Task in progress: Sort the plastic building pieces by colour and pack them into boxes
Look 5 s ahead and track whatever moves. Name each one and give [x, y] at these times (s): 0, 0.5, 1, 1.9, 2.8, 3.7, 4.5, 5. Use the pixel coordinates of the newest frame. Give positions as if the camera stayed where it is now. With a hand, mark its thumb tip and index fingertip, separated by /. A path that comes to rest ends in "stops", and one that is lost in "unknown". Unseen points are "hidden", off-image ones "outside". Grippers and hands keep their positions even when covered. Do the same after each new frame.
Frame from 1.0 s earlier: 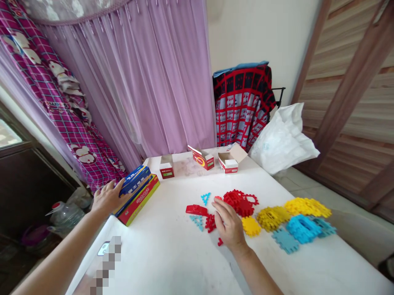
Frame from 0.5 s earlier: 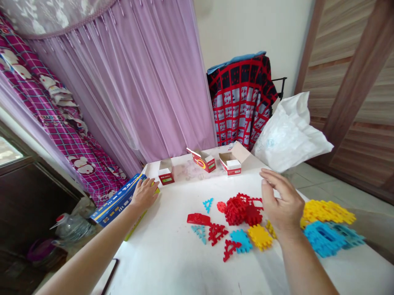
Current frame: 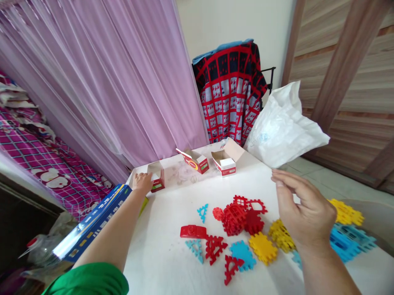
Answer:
long red cardboard box with white interior: [156, 177] [161, 187] [164, 230] [163, 242] [161, 251] [155, 243] [166, 241] [165, 237]
left hand: [154, 181]/[152, 175] [149, 189]/[152, 190] [146, 273]/[157, 266] [145, 285]/[153, 270] outside/[151, 291] [161, 284]/[152, 271] [172, 281]/[151, 257] [177, 275]/[154, 256]
right hand: [277, 183]/[270, 178] [278, 185]/[268, 178] [256, 203]/[243, 196] [237, 252]/[227, 245] [261, 264]/[249, 254] [259, 263]/[248, 255] [257, 268]/[249, 260] [257, 269]/[248, 261]

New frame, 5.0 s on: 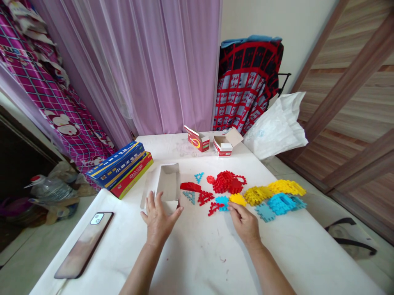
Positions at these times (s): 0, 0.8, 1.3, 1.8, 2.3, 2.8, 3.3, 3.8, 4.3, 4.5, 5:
long red cardboard box with white interior: [168, 186] [163, 181] [165, 180] [167, 180] [164, 198] [159, 208] [163, 207] stops
left hand: [177, 206]/[161, 193] [168, 200]/[156, 187] [170, 193]/[159, 190] [171, 194]/[158, 187] [165, 217]/[149, 199] [158, 228]/[145, 207] stops
right hand: [232, 208]/[227, 205] [232, 209]/[225, 206] [232, 209]/[225, 205] [241, 208]/[235, 204] [238, 207]/[239, 198] [237, 205]/[237, 196] [237, 205]/[239, 198] [238, 206]/[241, 201] [238, 207]/[241, 202] [238, 207]/[239, 203] [221, 176]/[228, 166]

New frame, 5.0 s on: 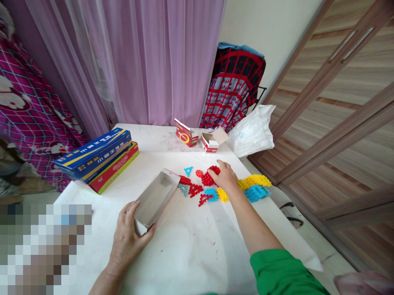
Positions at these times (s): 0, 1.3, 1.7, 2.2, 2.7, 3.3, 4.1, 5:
long red cardboard box with white interior: [157, 200] [152, 197] [152, 198] [153, 198] [152, 197] [151, 198] [150, 202] [148, 208]
stack of red building pieces: [212, 175] [212, 175] [213, 175] [212, 173] [212, 173] [183, 175] [177, 185] [172, 183]
left hand: [150, 221]/[139, 200] [149, 219]/[136, 201] [149, 219]/[137, 200] [149, 219]/[137, 200] [149, 219]/[137, 201] [149, 220]/[132, 199] [150, 180]/[155, 172] [157, 170]/[159, 168]
right hand: [211, 170]/[217, 161] [195, 187]/[192, 186] [214, 167]/[216, 161] [208, 176]/[215, 165] [209, 175]/[215, 168] [179, 181]/[180, 167] [175, 194]/[171, 180] [170, 192]/[166, 177]

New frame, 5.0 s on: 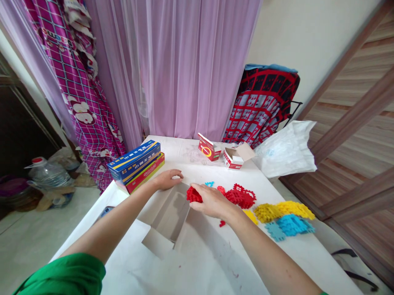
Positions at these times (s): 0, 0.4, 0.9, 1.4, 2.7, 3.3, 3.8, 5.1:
long red cardboard box with white interior: [171, 216] [170, 218] [170, 222] [169, 221] [178, 213] stops
stack of red building pieces: [195, 195] [190, 192] [182, 194] [180, 193] [183, 200] [183, 200] hidden [181, 197]
stack of red building pieces: [235, 197] [235, 197] [235, 197] [235, 197] [233, 197] [215, 189] [176, 205] [179, 221]
left hand: [180, 181]/[183, 179] [179, 184]/[183, 184] [178, 183]/[181, 184] [177, 181]/[182, 184] [178, 244]/[166, 201] [168, 208]/[162, 190] [165, 201]/[162, 189] [165, 202]/[162, 191]
right hand: [192, 205]/[189, 189] [188, 201]/[185, 186] [181, 202]/[179, 185] [179, 202]/[179, 187] [236, 204]/[226, 189] [213, 198]/[210, 182] [178, 214]/[179, 199] [186, 206]/[181, 208]

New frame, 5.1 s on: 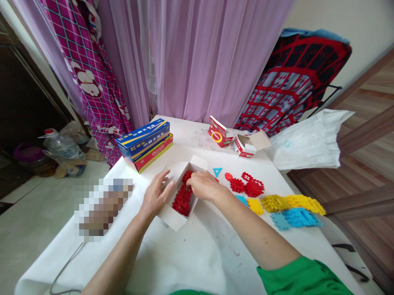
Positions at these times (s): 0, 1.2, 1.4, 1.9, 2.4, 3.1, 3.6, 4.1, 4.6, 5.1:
long red cardboard box with white interior: [184, 195] [184, 195] [184, 195] [189, 194] [191, 193] [195, 192] [191, 188] [191, 186] [188, 185] [186, 188]
red square frame piece: [247, 176] [247, 176] [247, 176] [247, 176] [247, 177] [248, 178] [249, 177] [249, 172] [244, 164] [193, 177]
left hand: [173, 182]/[170, 172] [175, 184]/[172, 173] [175, 184]/[172, 173] [177, 188]/[176, 174] [178, 189]/[177, 177] [186, 191]/[185, 182] [185, 206]/[184, 180] [177, 203]/[173, 175] [177, 202]/[175, 177] [177, 203]/[176, 180]
right hand: [193, 188]/[187, 189] [192, 188]/[188, 189] [194, 189]/[190, 189] [197, 180]/[193, 179] [227, 171]/[220, 170] [247, 186]/[246, 178] [258, 178]/[251, 173] [247, 180]/[246, 175] [241, 164]/[239, 158] [192, 176]/[187, 172]

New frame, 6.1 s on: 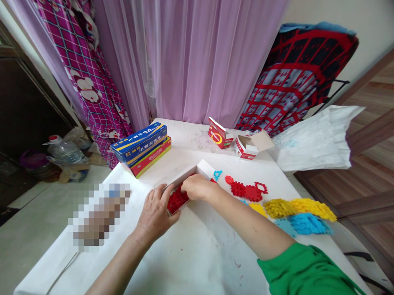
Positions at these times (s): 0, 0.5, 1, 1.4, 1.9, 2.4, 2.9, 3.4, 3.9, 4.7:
red square frame piece: [261, 188] [261, 188] [264, 186] [215, 175] [194, 179] [194, 181] hidden hidden hidden hidden
stack of solid red square pieces: [253, 193] [253, 193] [253, 193] [253, 193] [253, 193] [253, 193] [251, 190] [253, 190] [252, 191] [197, 176]
right hand: [190, 195]/[183, 199] [266, 176]/[257, 171] [266, 191]/[265, 185] [216, 182]/[218, 170] [193, 182]/[197, 175] [237, 183]/[234, 175] [254, 199]/[244, 178] [256, 198]/[250, 185] [257, 200]/[247, 182] [195, 185]/[198, 168]

